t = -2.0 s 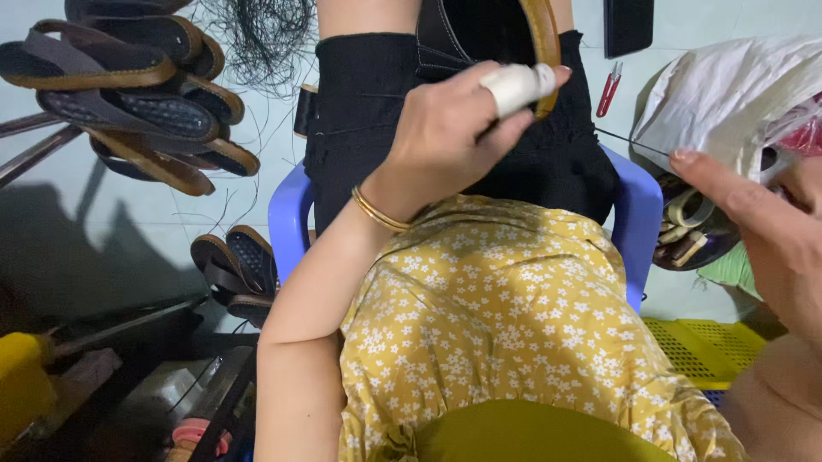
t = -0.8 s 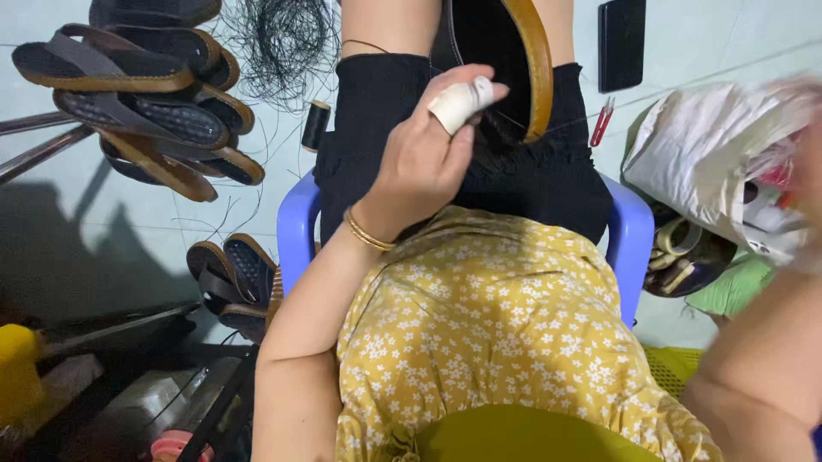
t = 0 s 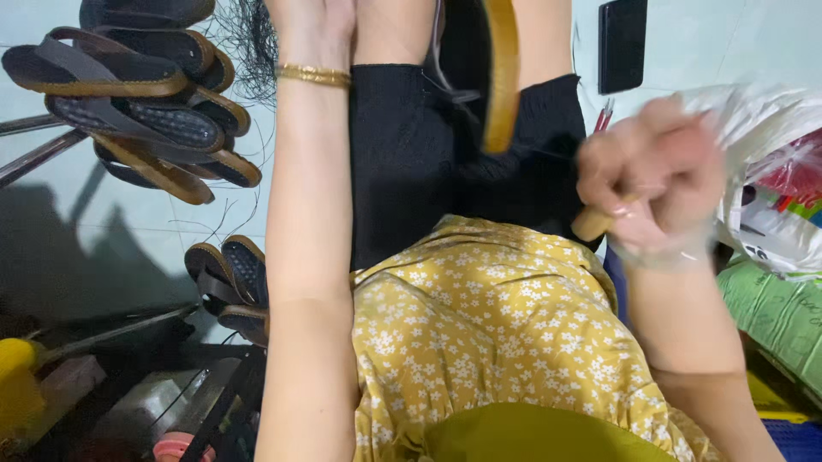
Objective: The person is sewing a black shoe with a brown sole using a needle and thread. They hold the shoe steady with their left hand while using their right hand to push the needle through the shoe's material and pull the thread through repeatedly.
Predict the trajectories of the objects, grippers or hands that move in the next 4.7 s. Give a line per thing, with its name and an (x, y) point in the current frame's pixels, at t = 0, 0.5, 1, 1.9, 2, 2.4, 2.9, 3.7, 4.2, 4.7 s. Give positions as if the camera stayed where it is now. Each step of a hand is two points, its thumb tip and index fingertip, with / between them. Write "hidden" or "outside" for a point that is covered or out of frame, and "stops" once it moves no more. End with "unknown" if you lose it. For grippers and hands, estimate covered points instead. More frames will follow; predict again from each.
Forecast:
black sandal with brown sole: (478, 67) (478, 67) (478, 67) (511, 65) (511, 69) (500, 65) (498, 63) (502, 65) (489, 63) (489, 63)
wooden-handled sewing needle (awl): (623, 208) (748, 91) (586, 129) (589, 141) (585, 145) (584, 145) (570, 141) (652, 183) (641, 165) (615, 149)
strand of black sewing thread: (546, 153) (396, 49) (389, 126) (509, 133) (509, 133) (453, 85) (446, 79) (576, 150) (492, 116) (551, 139)
right hand: (704, 131)/(677, 178) (691, 96)/(686, 94) (606, 164)/(563, 119) (597, 164)/(563, 129) (587, 158)/(560, 133) (572, 164)/(563, 136) (577, 154)/(553, 117) (729, 226)/(669, 176) (561, 198)/(601, 158) (589, 122)/(592, 151)

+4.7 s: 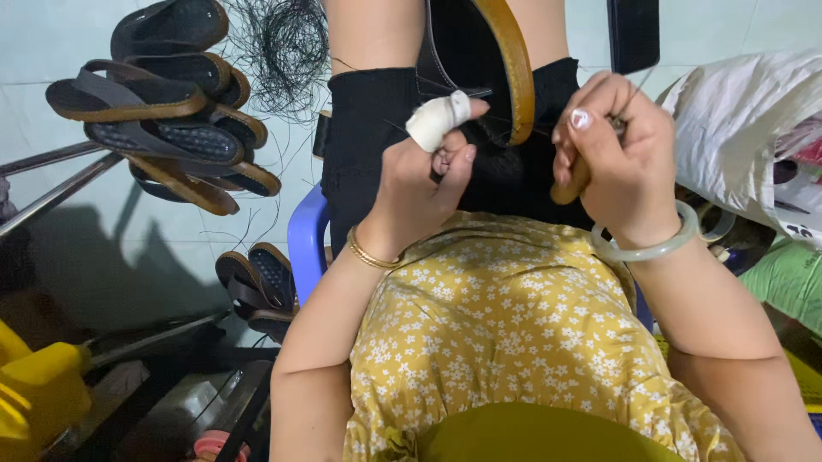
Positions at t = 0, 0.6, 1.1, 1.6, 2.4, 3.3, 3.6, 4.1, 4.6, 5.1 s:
wooden-handled sewing needle (awl): (604, 139) (612, 124) (618, 114) (663, 157) (579, 122) (588, 125) (582, 127) (564, 120) (562, 124) (563, 129)
strand of black sewing thread: (539, 132) (570, 105) (411, 72) (382, 55) (414, 114) (481, 122) (504, 125) (387, 88) (376, 83) (396, 92)
left hand: (468, 152)/(481, 116) (436, 145)/(411, 138) (323, 30)/(342, 46) outside (319, 113)/(289, 79) (538, 155)/(527, 40) (548, 159)/(521, 49) (470, 138)/(478, 131) (491, 163)/(474, 174) (500, 155)/(491, 115)
right hand: (574, 113)/(580, 142) (760, 141)/(744, 92) (559, 127)/(560, 120) (685, 99)/(659, 140) (599, 148)/(550, 105) (585, 141)/(556, 115) (573, 147)/(555, 117) (585, 136)/(541, 93) (567, 145)/(533, 99) (577, 129)/(536, 110)

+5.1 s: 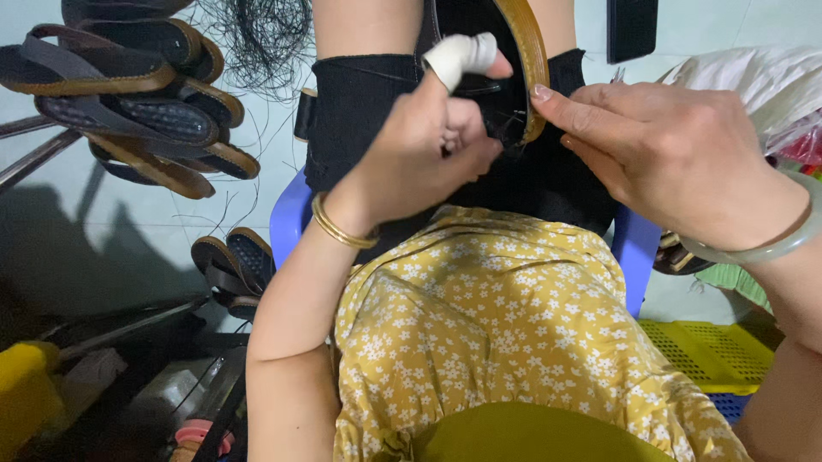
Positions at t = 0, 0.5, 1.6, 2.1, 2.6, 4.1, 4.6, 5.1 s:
black sandal with brown sole: (488, 58) (493, 53) (473, 52) (473, 51) (473, 51) (473, 51) (477, 34) (478, 61)
wooden-handled sewing needle (awl): (568, 124) (704, 145) (600, 150) (636, 183) hidden hidden (558, 84) (578, 168)
strand of black sewing thread: (392, 80) (579, 122) (546, 115) (355, 46) (566, 117) (432, 96) (465, 127) (505, 165)
left hand: (502, 150)/(494, 108) (525, 123)/(550, 75) (490, 106)/(483, 92) (525, 197)/(522, 155) (393, 196)/(398, 182) (341, 80)/(242, 11) (489, 130)/(516, 39) (465, 169)/(466, 142)
right hand: (581, 124)/(541, 103) (733, 222)/(688, 156) (610, 107)/(592, 126) (597, 211)/(555, 130) outside outside (514, 79)/outside (541, 178)/(539, 161)

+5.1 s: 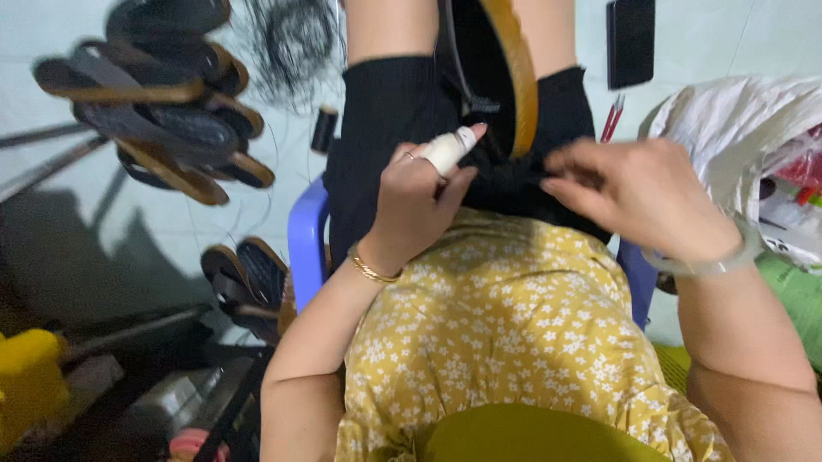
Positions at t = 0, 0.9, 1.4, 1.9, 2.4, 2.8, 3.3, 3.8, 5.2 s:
black sandal with brown sole: (491, 71) (491, 71) (497, 77) (502, 74) (503, 76) (493, 83) (493, 89) (488, 87) (495, 79)
wooden-handled sewing needle (awl): (584, 177) (583, 156) (584, 154) (589, 149) (587, 144) (570, 146) (558, 146) (552, 144) (618, 167)
strand of black sewing thread: (514, 173) (450, 146) (503, 143) (473, 130) (439, 115) (408, 102) (500, 161) (426, 152) (562, 147)
left hand: (475, 175)/(477, 149) (149, 161)/(132, 126) (524, 179)/(525, 63) (541, 165)/(536, 60) (532, 164)/(534, 63) (492, 205)/(475, 203) (488, 178)/(493, 128) (50, 142)/(53, 153) (518, 145)/(545, 103)
right hand: (548, 186)/(547, 170) (587, 188)/(550, 138) (587, 185)/(549, 137) (591, 166)/(557, 131) (559, 161)/(548, 136) (569, 161)/(548, 115) (555, 159)/(533, 117) (555, 157)/(529, 119) (705, 195)/(667, 192)

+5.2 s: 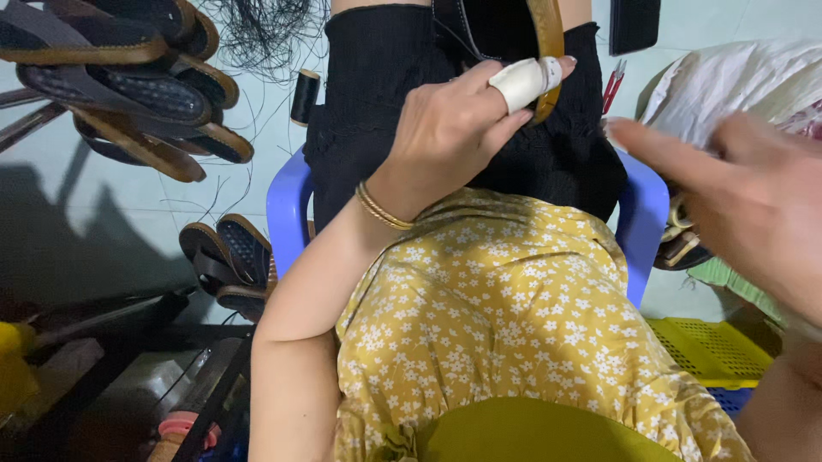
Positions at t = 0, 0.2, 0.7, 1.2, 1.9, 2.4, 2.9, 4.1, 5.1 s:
wooden-handled sewing needle (awl): (629, 144) (691, 162) (655, 139) (603, 141) (635, 123) (659, 109) (756, 109) (607, 115) (581, 103)
strand of black sewing thread: (572, 121) (584, 119) (561, 126) (542, 133) (572, 109) (426, 35) (445, 47) (511, 106) (489, 108)
left hand: (525, 118)/(561, 72) (535, 103)/(568, 70) (375, 58)/(323, 25) (504, 156)/(541, 112) (448, 157)/(408, 152) outside outside/(289, 3) (556, 149)/(501, 57) (479, 222)/(478, 231)
right hand: (721, 176)/(681, 172) (714, 197)/(720, 155) (626, 159)/(629, 140) (549, 145)/(561, 151) unknown

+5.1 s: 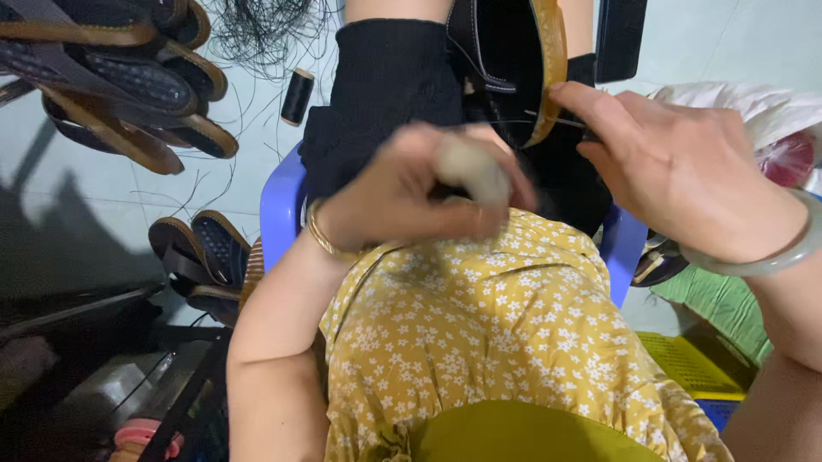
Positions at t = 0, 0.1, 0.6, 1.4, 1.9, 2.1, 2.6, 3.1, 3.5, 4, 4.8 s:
black sandal with brown sole: (511, 62) (513, 60) (523, 50) (518, 61) (514, 54) (497, 63) (497, 63) (497, 63) (497, 63) (503, 59) (515, 59)
wooden-handled sewing needle (awl): (581, 126) (578, 127) (624, 157) (646, 129) (719, 134) (701, 135) (660, 136) (726, 137) (620, 125) (605, 129) (614, 134)
strand of black sewing thread: (511, 122) (515, 117) (579, 132) (571, 127) (582, 126) (628, 86) (401, 23) (483, 111) (445, 111) (510, 122) (521, 123)
left hand: (500, 227)/(491, 238) (508, 129)/(526, 107) (536, 155)/(537, 94) (449, 87)/(435, 112) (496, 107)/(546, 79) (420, 179)/(386, 178) unknown
right hand: (592, 154)/(567, 98) (597, 147)/(563, 98) (682, 181)/(611, 132) (595, 139)/(601, 115) (688, 124)/(725, 50) (737, 88)/(762, 33) (629, 133)/(623, 155) (734, 93)/(700, 128) (623, 153)/(584, 99) (618, 156)/(573, 109) (627, 155)/(583, 109)

